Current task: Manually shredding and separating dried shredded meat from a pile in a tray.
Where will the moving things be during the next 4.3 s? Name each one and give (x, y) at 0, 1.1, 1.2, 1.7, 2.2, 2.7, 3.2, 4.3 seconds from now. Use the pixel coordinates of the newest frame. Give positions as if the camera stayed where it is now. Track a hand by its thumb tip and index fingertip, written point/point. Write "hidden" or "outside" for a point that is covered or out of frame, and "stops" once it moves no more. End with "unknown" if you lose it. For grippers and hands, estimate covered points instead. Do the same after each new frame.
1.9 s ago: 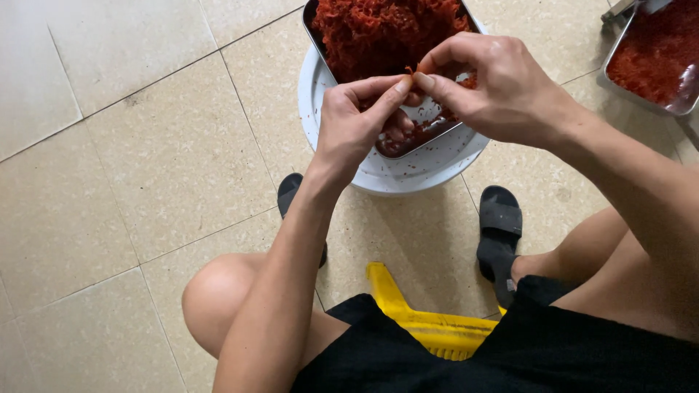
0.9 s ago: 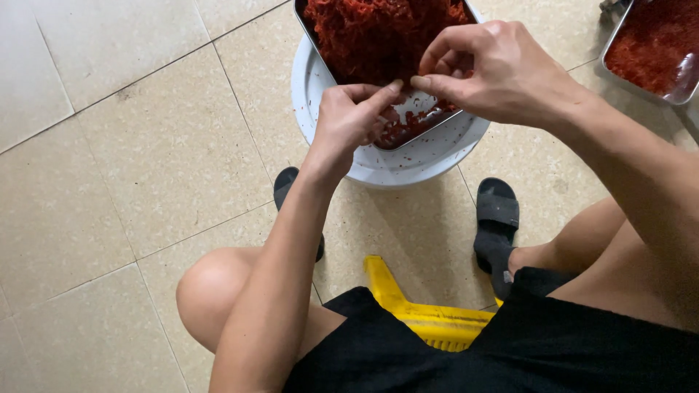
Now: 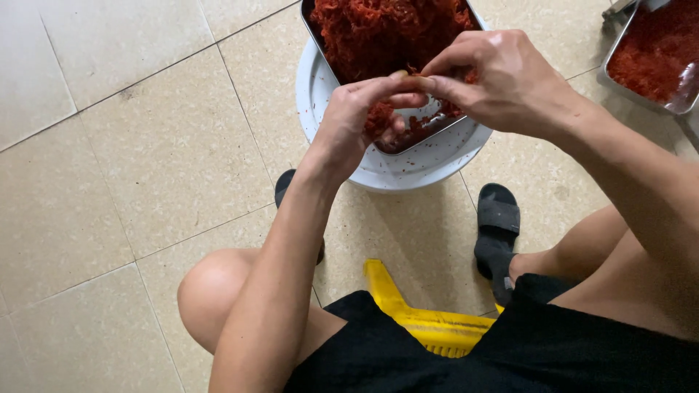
small clump of red shredded meat: (379, 116) (385, 116) (380, 115) (386, 110) (401, 97) (394, 93) (394, 80) (410, 73)
left hand: (391, 73)/(415, 82) (373, 50)/(428, 71) (371, 51)/(425, 76) (359, 49)/(415, 56) (394, 73)/(413, 68) (383, 73)/(399, 62) (383, 65)/(399, 59) (408, 80)/(413, 75)
right hand: (424, 88)/(431, 74) (408, 107)/(405, 92) (417, 97)/(417, 83) (411, 104)/(414, 88) (421, 79)/(425, 70) (446, 50)/(450, 44) (414, 89)/(419, 74) (430, 74)/(430, 66)

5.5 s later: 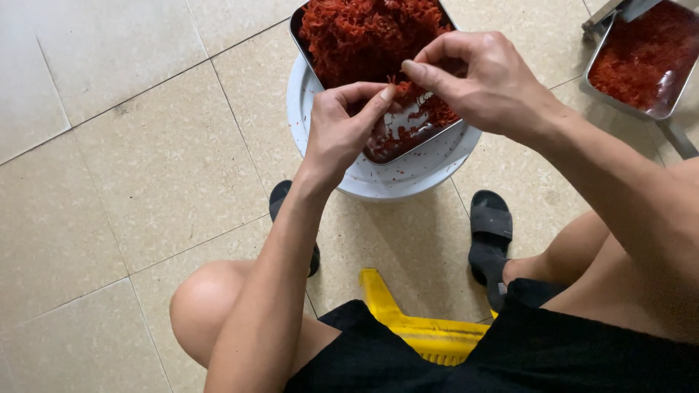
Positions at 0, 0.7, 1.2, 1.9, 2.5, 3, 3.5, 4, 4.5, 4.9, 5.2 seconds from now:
small clump of red shredded meat: (398, 88) (400, 87) (400, 87) (395, 100) (388, 112) (391, 94) (389, 89) (387, 79) (399, 75) (409, 64) (405, 73)
left hand: (391, 91)/(398, 90) (394, 90)/(400, 88) (396, 92)/(400, 88) (400, 101)/(395, 105) (372, 93)/(405, 75) (378, 95)/(399, 71) (393, 93)/(400, 71) (386, 90)/(392, 69) (395, 88)/(403, 80) (386, 87)/(394, 81) (386, 89)/(395, 68)
right hand: (413, 76)/(415, 72) (425, 76)/(420, 63) (420, 65)/(421, 68) (424, 89)/(420, 77) (407, 101)/(407, 84) (415, 71)/(421, 68) (412, 73)/(415, 64) (430, 55)/(428, 49) (418, 62)/(416, 62) (438, 27)/(432, 39) (432, 38)/(421, 54)

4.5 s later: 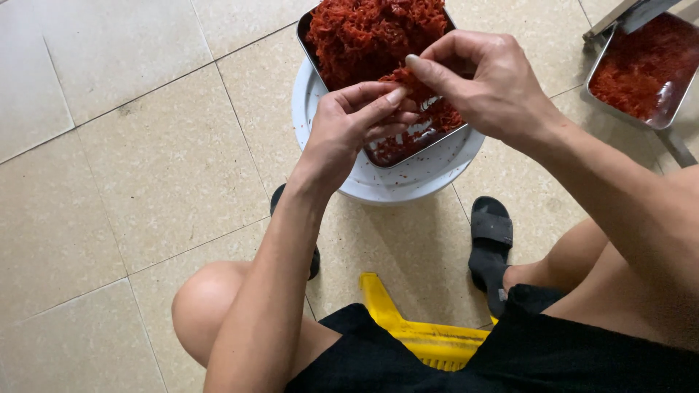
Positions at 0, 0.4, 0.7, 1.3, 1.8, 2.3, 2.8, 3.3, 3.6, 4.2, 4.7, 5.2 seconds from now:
small clump of red shredded meat: (400, 83) (409, 73) (405, 82) (405, 75) (389, 78) (400, 77) (378, 78) (404, 71) (408, 73) (388, 76) (410, 78) (415, 85)
left hand: (395, 95)/(403, 88) (387, 95)/(394, 89) (386, 97)/(395, 77) (384, 88)/(392, 79) (375, 89)/(382, 81) (388, 90)/(393, 73) (377, 86)/(373, 73) (388, 89)/(393, 66) (403, 103)/(401, 67) (391, 93)/(388, 66) (393, 92)/(400, 76) (396, 97)/(403, 87)
right hand: (418, 71)/(416, 71) (437, 38)/(431, 49) (432, 48)/(420, 63) (435, 39)/(428, 50) (444, 35)/(430, 44) (419, 72)/(408, 79) (453, 34)/(439, 45) (430, 56)/(414, 68) (428, 59)/(413, 71) (436, 60)/(424, 80) (426, 68)/(419, 72) (428, 60)/(422, 70)

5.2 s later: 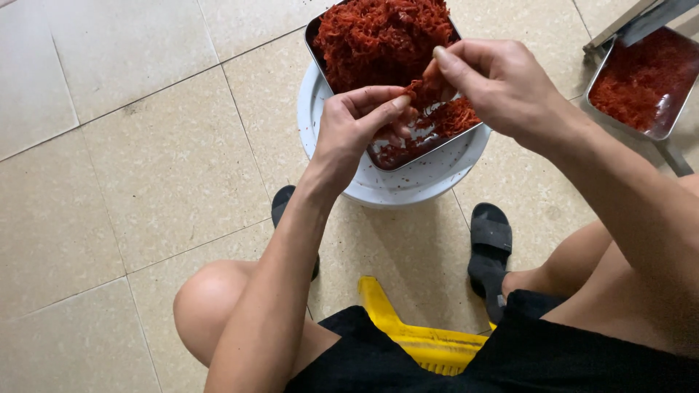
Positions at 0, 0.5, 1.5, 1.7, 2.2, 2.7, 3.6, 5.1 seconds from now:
small clump of red shredded meat: (421, 91) (422, 92) (412, 96) (412, 97) (406, 93) (409, 88) (409, 94) (410, 97)
right hand: (435, 66)/(428, 77) (435, 68)/(429, 81) (426, 95)/(424, 86) (426, 95)/(423, 87) (448, 64)/(437, 77) (424, 95)/(420, 86) stops

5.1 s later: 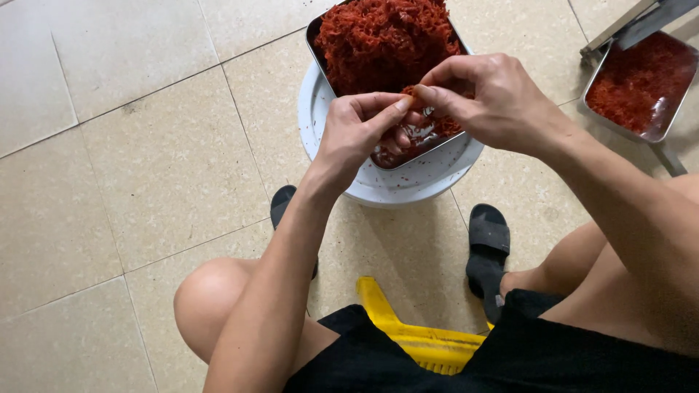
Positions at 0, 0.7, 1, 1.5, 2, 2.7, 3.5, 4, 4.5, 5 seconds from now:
small clump of red shredded meat: (413, 96) (414, 89) (409, 89) (408, 93) (404, 98) (410, 97) (409, 98) (411, 100) (411, 100) (392, 109)
left hand: (403, 103)/(412, 99) (396, 99)/(406, 97) (394, 95)/(405, 92) (396, 96)/(408, 94) (394, 97)/(407, 98) (403, 102)/(411, 96) (401, 101)/(404, 95) (407, 106)/(409, 101) (406, 104)/(412, 95) (385, 111)/(391, 102)
right hand: (427, 93)/(427, 85) (452, 71)/(451, 65) (426, 102)/(435, 91) (424, 96)/(419, 80) (430, 86)/(426, 77) (425, 95)/(421, 84) (429, 100)/(427, 90) (425, 105)/(423, 98) (425, 105)/(422, 98) (439, 95)/(438, 85)

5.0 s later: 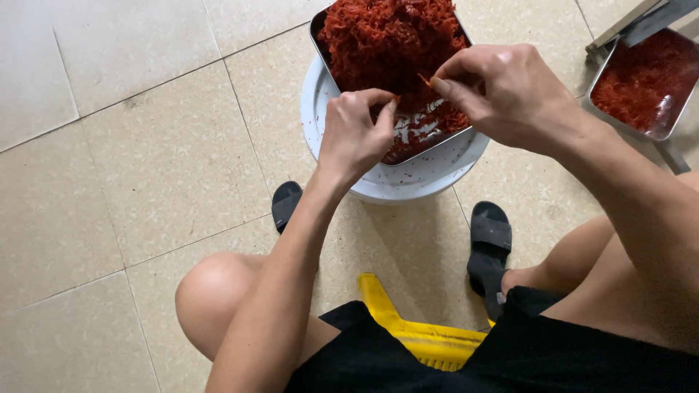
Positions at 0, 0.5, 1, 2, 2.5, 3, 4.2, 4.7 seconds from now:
small clump of red shredded meat: (394, 103) (395, 115) (396, 117) (394, 114) (396, 112) (398, 110) (407, 99) (390, 91)
left hand: (387, 105)/(393, 95) (400, 93)/(407, 98) (384, 93)/(404, 71) (393, 101)/(403, 66) (387, 100)/(393, 57) (387, 102)/(391, 54) (384, 90)/(395, 60) (385, 83)/(388, 67)
right hand: (443, 89)/(442, 79) (433, 101)/(433, 88) (420, 105)/(418, 87) (425, 96)/(424, 79) (423, 101)/(418, 85) (419, 106)/(419, 90) (429, 92)/(430, 85) (442, 82)/(443, 71)

